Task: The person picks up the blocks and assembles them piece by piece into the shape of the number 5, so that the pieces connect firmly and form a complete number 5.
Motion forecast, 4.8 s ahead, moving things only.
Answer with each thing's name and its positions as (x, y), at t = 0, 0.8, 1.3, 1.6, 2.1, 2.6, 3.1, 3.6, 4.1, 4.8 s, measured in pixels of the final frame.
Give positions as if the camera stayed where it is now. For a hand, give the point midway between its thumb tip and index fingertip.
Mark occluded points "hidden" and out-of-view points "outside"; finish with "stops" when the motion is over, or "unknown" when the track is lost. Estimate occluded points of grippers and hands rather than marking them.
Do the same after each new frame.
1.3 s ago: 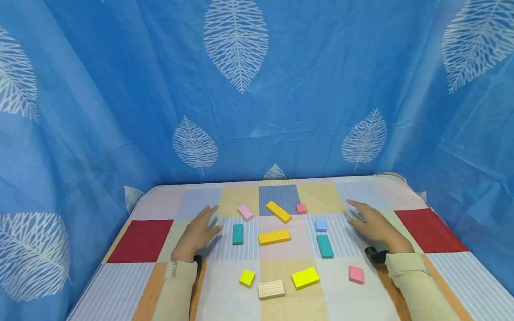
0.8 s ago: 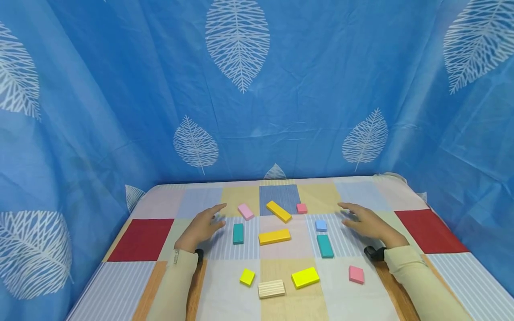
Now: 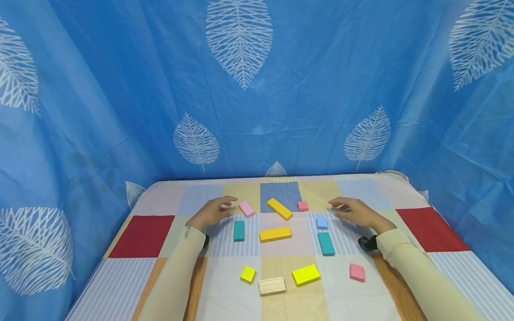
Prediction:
left hand: (235, 207) (243, 206) stops
right hand: (334, 210) (323, 207) (314, 201) (308, 201) (300, 199) (288, 199) (282, 205) (283, 211) (287, 209) (289, 206)

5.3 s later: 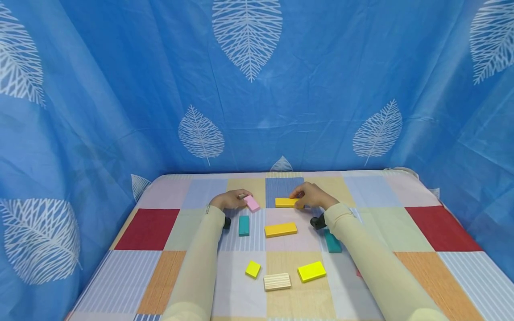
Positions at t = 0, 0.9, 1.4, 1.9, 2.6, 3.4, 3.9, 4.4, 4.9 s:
left hand: (251, 201) (251, 202) (251, 202) (251, 202) (251, 202) (249, 207) (253, 211) (258, 210) (260, 203)

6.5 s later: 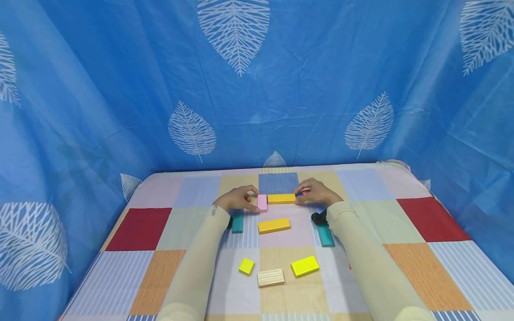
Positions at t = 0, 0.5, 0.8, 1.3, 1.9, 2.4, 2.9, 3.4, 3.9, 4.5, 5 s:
right hand: (298, 199) (298, 199) (299, 199) (303, 192) (313, 194) (313, 195) (310, 198) (308, 199) stops

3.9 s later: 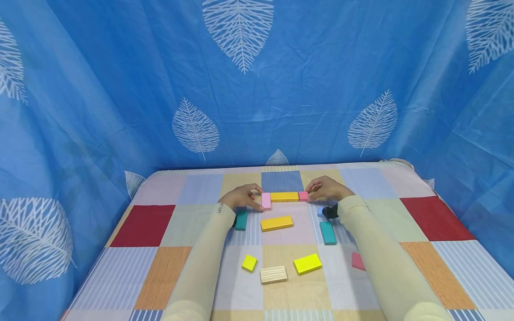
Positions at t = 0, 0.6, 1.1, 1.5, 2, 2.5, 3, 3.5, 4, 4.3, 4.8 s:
left hand: (265, 202) (265, 203) (266, 203) (265, 201) (260, 198) (254, 197) (250, 199) (246, 204) (243, 211) (241, 213) (238, 219)
right hand: (309, 197) (308, 198) (308, 197) (309, 193) (309, 192) (306, 194) (300, 198) (295, 202) (291, 212) (292, 218) (292, 222)

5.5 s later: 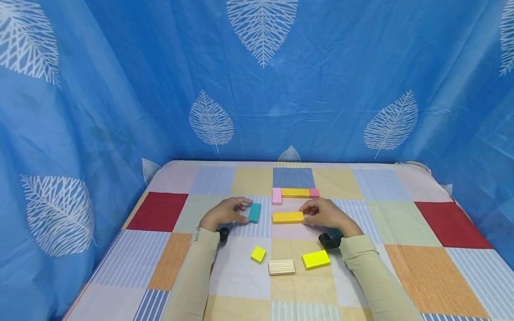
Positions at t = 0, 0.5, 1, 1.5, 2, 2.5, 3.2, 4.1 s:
teal rectangular block: (255, 212) (258, 214) (264, 216) (269, 216) (273, 215) (275, 214) stops
long orange block: (288, 218) (292, 217) (297, 218) stops
left hand: (251, 213) (255, 214) (261, 217) (267, 217) (270, 216) stops
right hand: (303, 219) (308, 219) (313, 220) stops

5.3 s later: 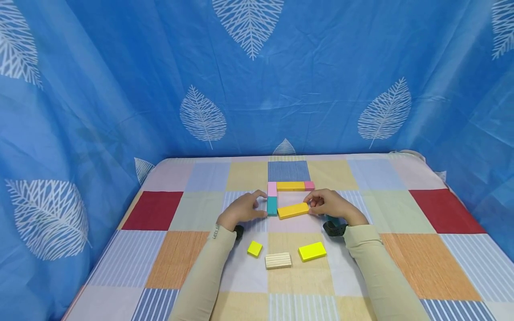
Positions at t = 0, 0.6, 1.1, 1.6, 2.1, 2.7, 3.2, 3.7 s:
small light blue square block: hidden hidden (331, 201) (331, 201) (331, 200) (330, 201) (322, 203) (317, 205)
right hand: (309, 209) (313, 203) (330, 197) (337, 199) (339, 202) (337, 203) (328, 204) (324, 206)

